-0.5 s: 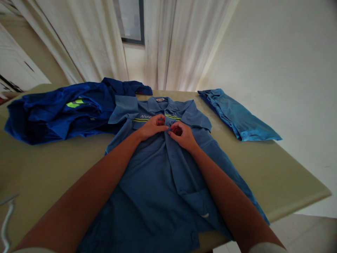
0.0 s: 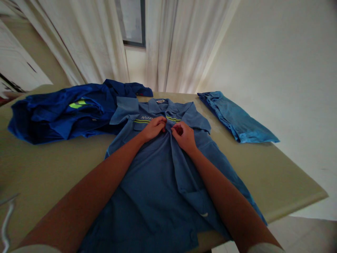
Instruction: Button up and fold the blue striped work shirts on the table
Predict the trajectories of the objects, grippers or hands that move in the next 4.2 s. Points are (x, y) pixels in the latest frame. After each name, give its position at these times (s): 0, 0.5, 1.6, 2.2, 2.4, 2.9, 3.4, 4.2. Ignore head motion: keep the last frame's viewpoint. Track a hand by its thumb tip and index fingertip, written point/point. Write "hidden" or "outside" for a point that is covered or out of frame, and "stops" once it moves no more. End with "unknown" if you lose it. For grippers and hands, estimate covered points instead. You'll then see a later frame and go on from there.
left hand: (166, 125)/(167, 125) (165, 125)/(167, 127) (177, 149)/(176, 149) (173, 149)/(174, 147) (173, 147)/(175, 147) (176, 146)/(173, 143) (176, 146)/(173, 143) (174, 155)/(176, 148)
right hand: (173, 129)/(173, 129) (179, 147)/(176, 145) (180, 149)/(180, 149) (179, 148)/(177, 151) (179, 145)/(178, 149) (178, 147)/(176, 148) (178, 148)/(176, 145) (182, 142)/(180, 144)

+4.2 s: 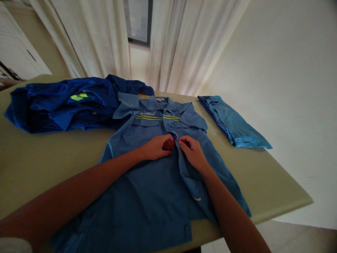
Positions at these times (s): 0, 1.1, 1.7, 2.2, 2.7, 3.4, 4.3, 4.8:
left hand: (172, 154)/(174, 147) (171, 148)/(172, 146) (170, 147)/(171, 147) (174, 147)/(171, 141) (172, 147)/(169, 138) (172, 144)/(169, 137) unknown
right hand: (180, 142)/(178, 143) (172, 149)/(174, 149) (176, 148)/(174, 147) (177, 148)/(175, 148) (176, 147)/(172, 146) (171, 148)/(173, 145) unknown

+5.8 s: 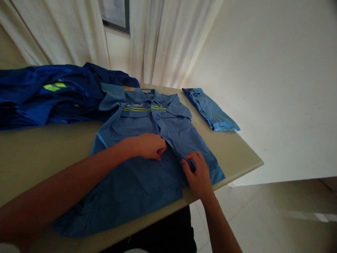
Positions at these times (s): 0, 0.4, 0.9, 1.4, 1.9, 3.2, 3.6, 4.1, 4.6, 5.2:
light blue work shirt with yellow stripes: (152, 143) (153, 144) (154, 143) (154, 143) (153, 144) (152, 145) (151, 145) (156, 145) (158, 144) (158, 146)
left hand: (159, 160)/(159, 158) (167, 157)/(166, 158) (173, 156)/(174, 157) (172, 155)/(174, 156) (172, 155)/(173, 156) (173, 155)/(169, 146) (173, 148)/(169, 144) (170, 183)/(173, 173) (186, 233)/(199, 196) (104, 194)/(105, 168)
right hand: (183, 160)/(184, 162) (184, 161)/(184, 163) (179, 155)/(177, 155) (178, 157)/(174, 156) (178, 158)/(172, 155) (174, 158)/(173, 157) (173, 158)/(173, 159) (186, 173)/(188, 166) (194, 205)/(181, 192) (183, 184)/(179, 163)

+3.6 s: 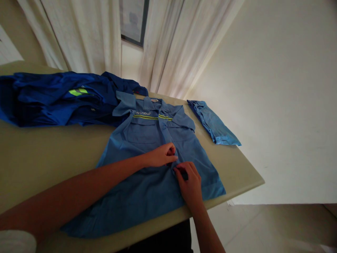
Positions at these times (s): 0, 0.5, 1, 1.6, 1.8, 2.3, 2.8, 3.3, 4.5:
light blue work shirt with yellow stripes: (156, 153) (161, 154) (164, 154) (163, 155) (162, 156) (161, 158) (163, 161) (160, 158) (160, 159)
left hand: (177, 159)/(174, 154) (173, 194)/(176, 183) (187, 249)/(202, 210) (107, 199)/(112, 172) (110, 195)/(112, 179) (138, 148)/(137, 134) (146, 129)/(144, 127) (148, 120)/(140, 113) (166, 124)/(164, 119)
right hand: (177, 168)/(176, 169) (188, 185)/(190, 178) (195, 220)/(183, 204) (185, 196)/(182, 174) (183, 176)/(178, 163) (182, 147)/(183, 138) (190, 138)/(192, 133) (193, 131)/(198, 128) (204, 125)/(205, 125)

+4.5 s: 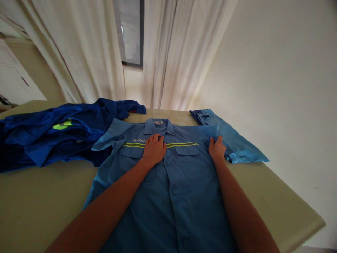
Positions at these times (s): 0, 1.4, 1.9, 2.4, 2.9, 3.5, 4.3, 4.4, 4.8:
left hand: (165, 143)/(163, 138) (165, 144)/(164, 138) (165, 143)/(164, 138) (155, 137)/(154, 131) unknown
right hand: (212, 139)/(215, 138) (197, 153)/(194, 153) (198, 156)/(194, 156) (177, 146)/(181, 137) stops

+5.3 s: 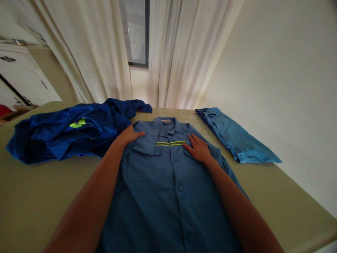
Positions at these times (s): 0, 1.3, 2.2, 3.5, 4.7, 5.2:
light blue work shirt with yellow stripes: (168, 185) (168, 183) (166, 182) (168, 194) (169, 184) (169, 191)
left hand: (143, 132)/(137, 129) (132, 150)/(138, 148) (143, 140)/(137, 130) outside unknown
right hand: (184, 144)/(189, 135) (184, 143)/(189, 135) (184, 143)/(189, 135) (221, 167)/(217, 158) (272, 233)/(277, 229) outside

